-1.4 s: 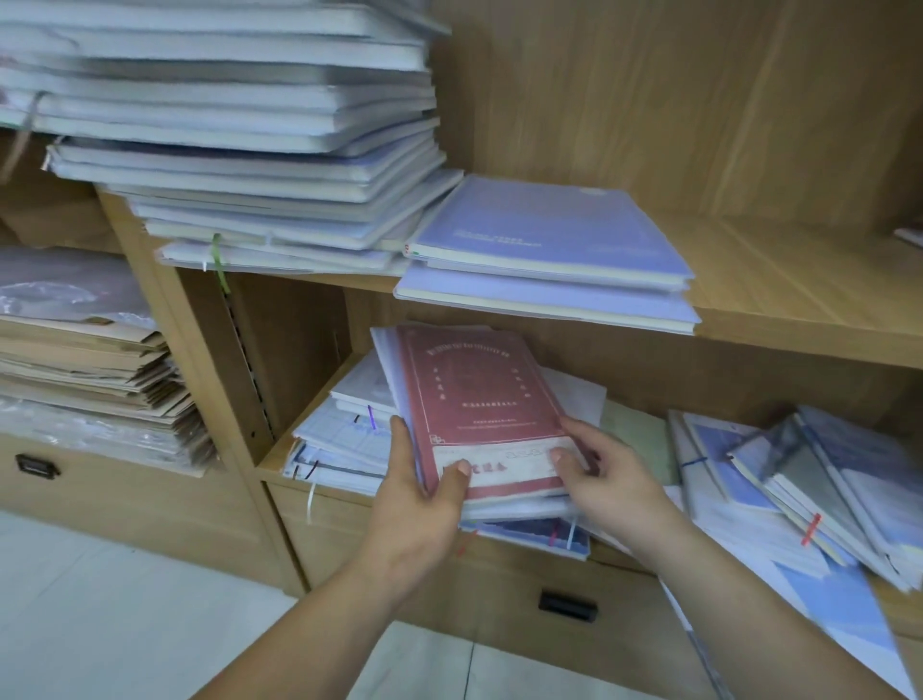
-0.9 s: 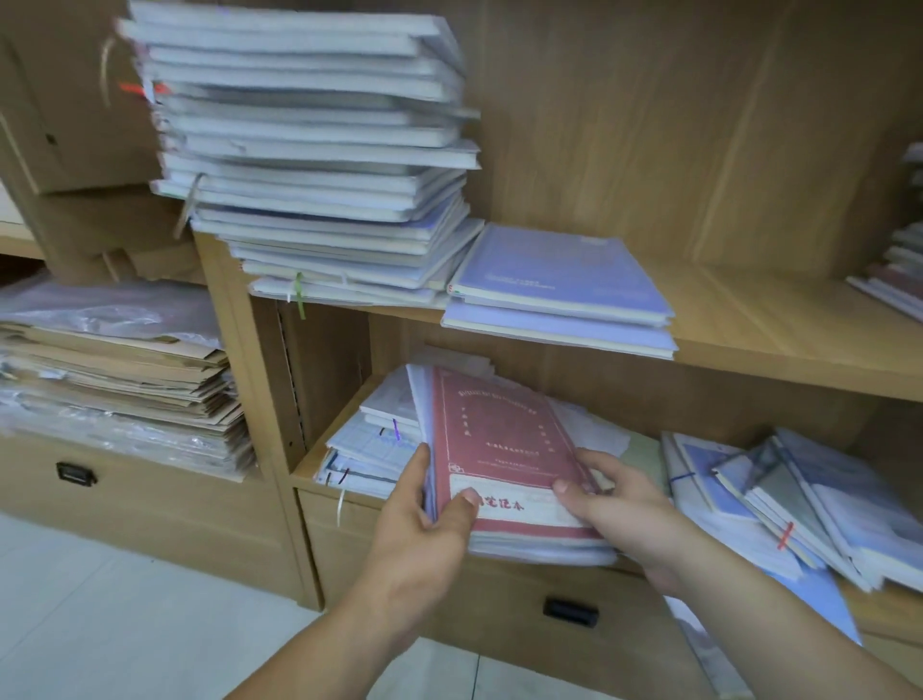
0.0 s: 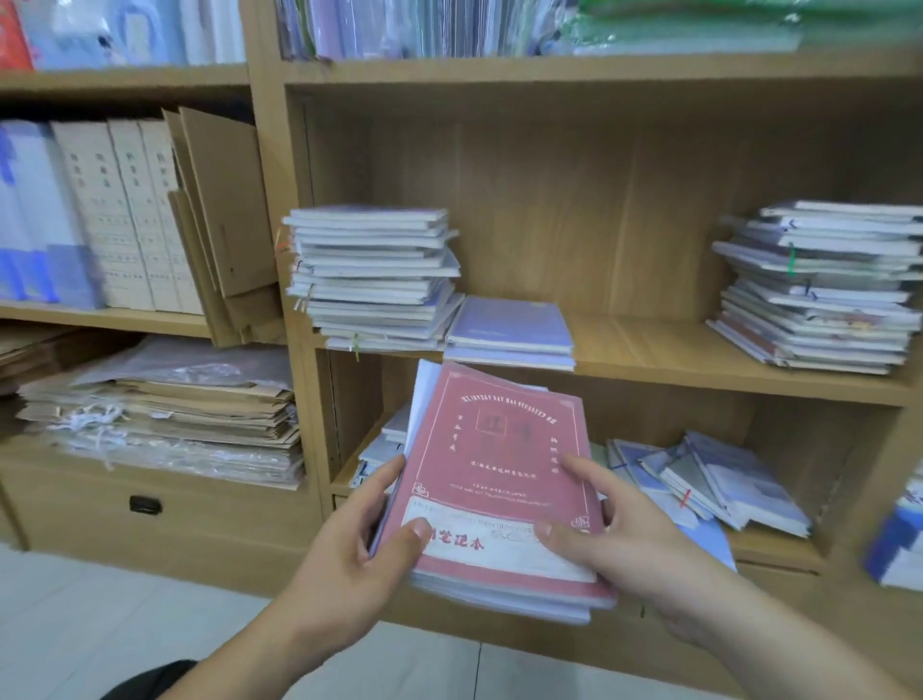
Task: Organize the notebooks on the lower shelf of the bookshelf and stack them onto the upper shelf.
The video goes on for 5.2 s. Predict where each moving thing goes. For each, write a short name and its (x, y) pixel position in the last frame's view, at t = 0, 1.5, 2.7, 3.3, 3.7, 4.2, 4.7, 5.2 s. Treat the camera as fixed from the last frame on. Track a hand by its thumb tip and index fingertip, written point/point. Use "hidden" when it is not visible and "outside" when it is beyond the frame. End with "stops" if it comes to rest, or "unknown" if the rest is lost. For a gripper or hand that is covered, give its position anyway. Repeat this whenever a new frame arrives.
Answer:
stack of notebooks with red cover: (502, 483) (511, 311) stops
white notebook with tree drawing: hidden (532, 445) (548, 480) (632, 518) (625, 494) (637, 479) (682, 494) (680, 489)
gray landscape notebook with green ribbon: (635, 549) (635, 549) (637, 541) (674, 589) (645, 560) (654, 554) (685, 569) (676, 558)
left hand: (426, 521)/(413, 455) (481, 403)/(483, 382) (525, 507)/(524, 497) (632, 551)/(634, 557) (612, 515)/(613, 523) (609, 496)/(617, 494) (629, 494)/(616, 494) (617, 472)/(621, 478)
right hand: (536, 532)/(554, 455) (547, 342)/(576, 304) (617, 502)/(620, 512) (678, 535)/(696, 542) (688, 525)/(702, 523) (665, 500)/(660, 485) (714, 513)/(725, 488) (706, 508)/(716, 484)

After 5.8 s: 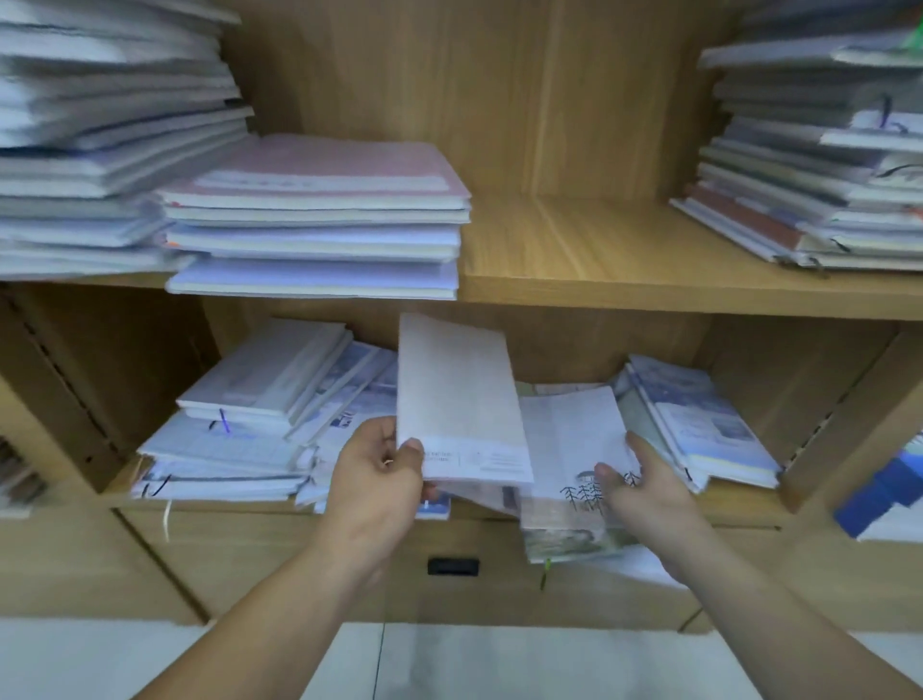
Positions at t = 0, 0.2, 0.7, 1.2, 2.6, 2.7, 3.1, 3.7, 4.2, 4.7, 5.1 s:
white notebook with tree drawing: (577, 455) (612, 456) (573, 540) (640, 619) (717, 261) stops
gray landscape notebook with green ribbon: (574, 543) (583, 544) (587, 553) (642, 635) (723, 284) stops
plain white notebook: (459, 400) (546, 441) (570, 456) (640, 495) (736, 197) (716, 222) stops
bundle of blue notebooks with red ribbon: (695, 421) (695, 421) (695, 421) (695, 421) (695, 421) (695, 421) (695, 421) (686, 417) (666, 426) (633, 460) (641, 453)
left hand: (405, 441)/(418, 435) (498, 477)/(499, 478) (542, 494)/(531, 506) (555, 548)/(540, 473) (712, 273)/(648, 245) (695, 289)/(660, 232) (572, 521)/(564, 495) (623, 482)/(616, 455) (592, 456)/(583, 445) (601, 477)/(556, 458) (626, 495)/(590, 464)
right hand: (604, 465)/(627, 432) (633, 432)/(622, 433) (610, 474)/(631, 423) (688, 523)/(668, 451) (802, 290)/(867, 259) (792, 330)/(829, 314) (693, 480)/(715, 475) (678, 480)/(678, 440) (672, 493)/(676, 474) (672, 478)/(688, 450) (660, 487)/(674, 464)

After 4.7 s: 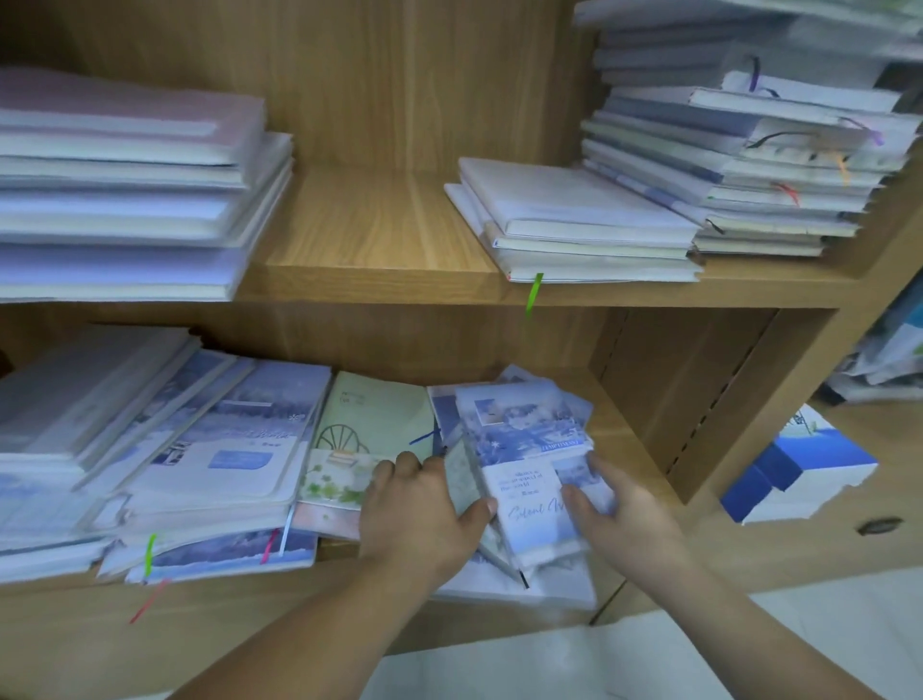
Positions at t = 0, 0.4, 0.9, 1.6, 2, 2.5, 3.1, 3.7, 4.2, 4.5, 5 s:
bundle of blue notebooks with red ribbon: (526, 469) (533, 461) (564, 472) (533, 481) (544, 475) (515, 475) (573, 615) (569, 129) (568, 169) (582, 173) (582, 173)
small blue notebooks with blue ribbon: (541, 387) (541, 387) (541, 387) (541, 387) (541, 387) (541, 387) (541, 387) (541, 387) (541, 387) (541, 387) (526, 431)
left hand: (490, 495)/(444, 475) (517, 512)/(482, 477) (514, 474)/(507, 452) (455, 516)/(461, 480) (483, 484)/(464, 454) (477, 496)/(467, 417) outside/(383, 505) (512, 61)/(445, 37) (589, 210)/(502, 121) (499, 287)/(481, 215) (473, 427)/(462, 401)
right hand: (566, 485)/(584, 451) (554, 498)/(568, 469) (586, 504)/(611, 471) (570, 503)/(589, 460) (568, 518)/(579, 478) (546, 509)/(551, 491) outside/(880, 584) (701, 68)/(706, 71) (678, 294)/(705, 256) (582, 430)/(595, 471) (537, 459)/(543, 472)

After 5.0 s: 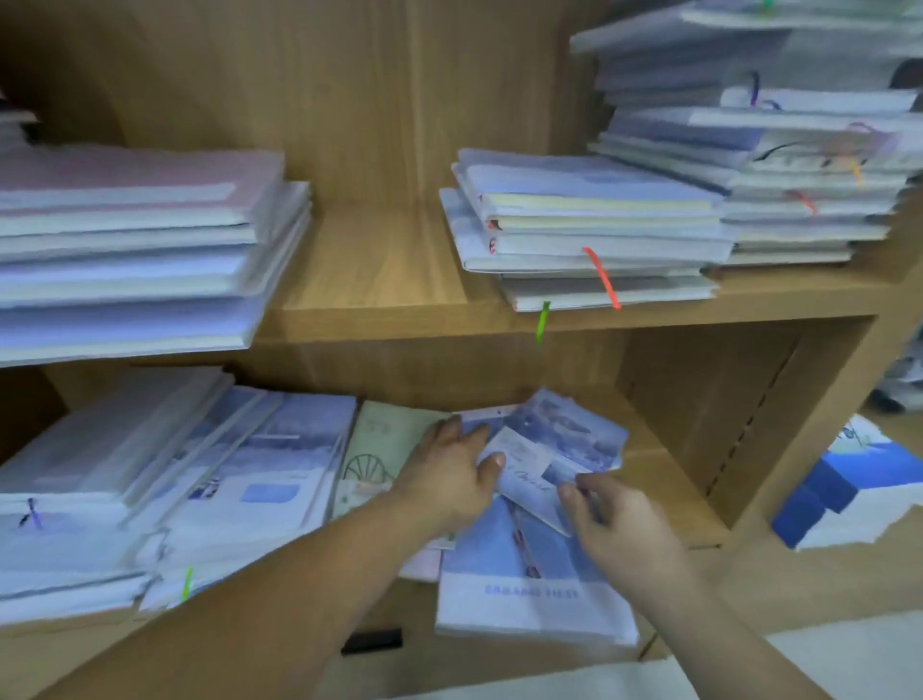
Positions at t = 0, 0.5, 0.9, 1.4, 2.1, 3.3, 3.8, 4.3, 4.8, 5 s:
small blue notebooks with blue ribbon: (552, 455) (563, 461) (574, 477) (579, 496) (545, 559) (583, 534) (554, 620) (552, 599) (542, 580) (554, 623)
green notebook with pink one beneath: (382, 459) (382, 459) (382, 459) (382, 459) (402, 478) (504, 491) (528, 506) (541, 505) (526, 488) (531, 498)
left hand: (497, 453)/(486, 425) (533, 508)/(505, 471) (539, 497)/(502, 458) (550, 509)/(538, 510) (433, 537)/(419, 546) (463, 616)/(500, 565) (460, 519)/(456, 558) (506, 540)/(499, 539) (483, 529)/(489, 514) (481, 550)/(481, 494)
right hand: (564, 485)/(572, 498) (569, 494)/(578, 490) (571, 506)/(593, 482) (608, 525)/(608, 511) (595, 588)/(594, 545) (607, 457)/(585, 482) (560, 548)/(565, 513) (576, 540)/(573, 496) (566, 496)/(589, 440) (586, 533)/(584, 456)

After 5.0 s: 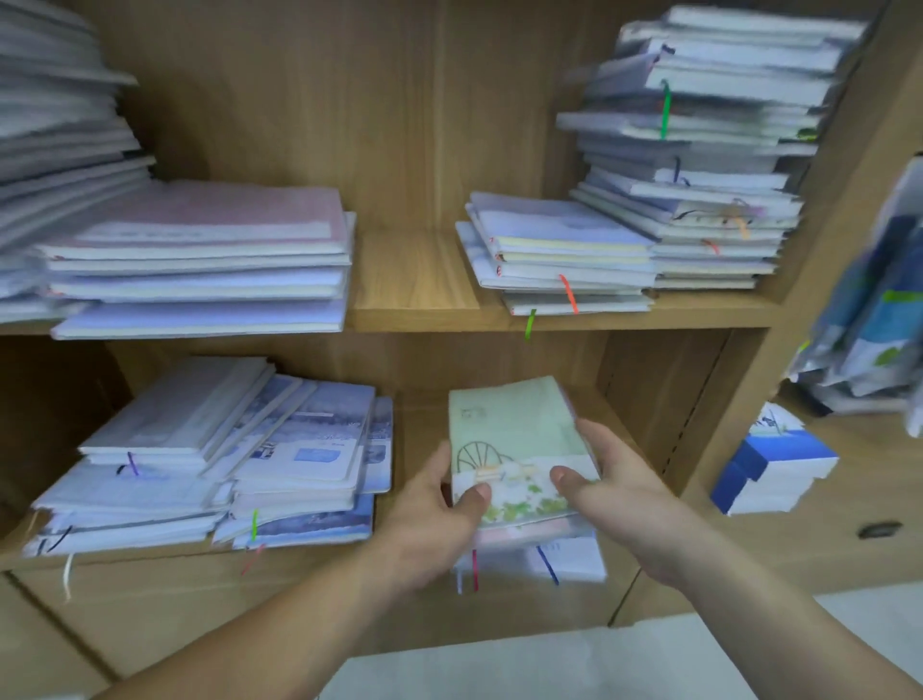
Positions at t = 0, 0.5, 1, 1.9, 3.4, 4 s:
small blue notebooks with blue ribbon: (534, 540) outside (565, 211) (546, 226) stops
green notebook with pink one beneath: (519, 455) (564, 475) (530, 193) stops
large blue Ferris wheel notebook: (541, 563) (541, 563) (541, 563) (541, 563) (301, 615) (148, 154)
left hand: (483, 487)/(483, 450) (464, 608)/(437, 453) (485, 142)/(479, 144) (492, 327)/(483, 253) (87, 671)/(127, 515) (13, 209)/(33, 178)
right hand: (557, 474)/(558, 423) (649, 637)/(700, 399) (622, 117)/(607, 124) (569, 384)/(578, 408) (392, 696)/(422, 529) (115, 259)/(269, 180)

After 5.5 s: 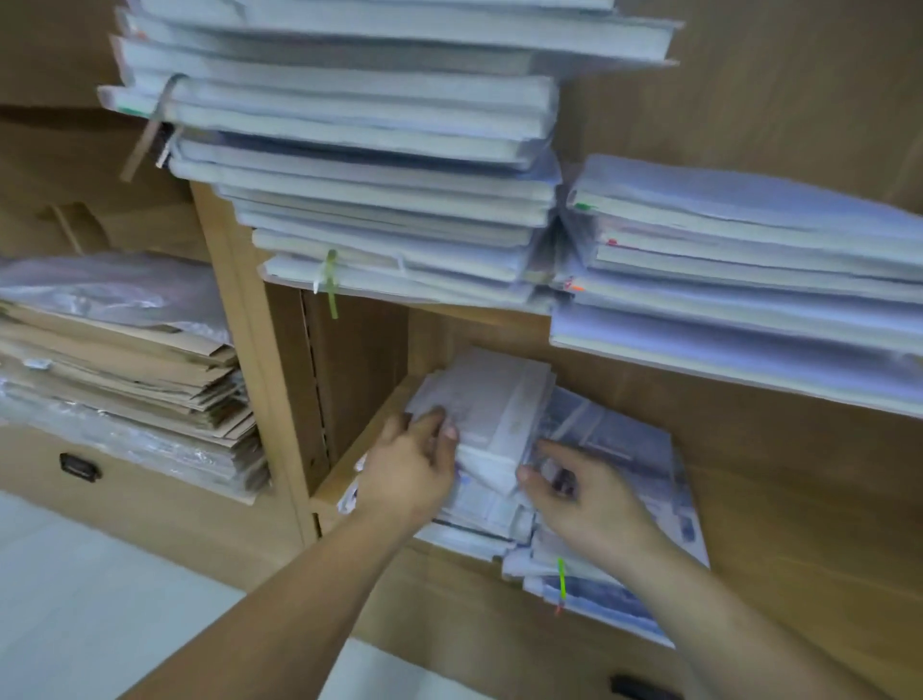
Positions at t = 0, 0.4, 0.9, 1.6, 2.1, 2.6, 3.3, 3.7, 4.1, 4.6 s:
bundle of gray notebooks with purple ribbon: (487, 411) (491, 411) (581, 486) (668, 524) (691, 534) (674, 496) (705, 539) outside hidden hidden
left hand: (452, 429)/(443, 413) (471, 439)/(448, 413) (526, 496)/(516, 476) (567, 512)/(530, 518) (679, 573)/(612, 502) (640, 539)/(617, 501) (675, 570)/(640, 463) outside/(753, 614) unknown
right hand: (517, 465)/(524, 445) (541, 436)/(542, 434) (648, 520)/(660, 537) (693, 529)/(726, 497) (712, 544)/(744, 508) (722, 536)/(735, 475) (752, 558)/(758, 498) outside unknown

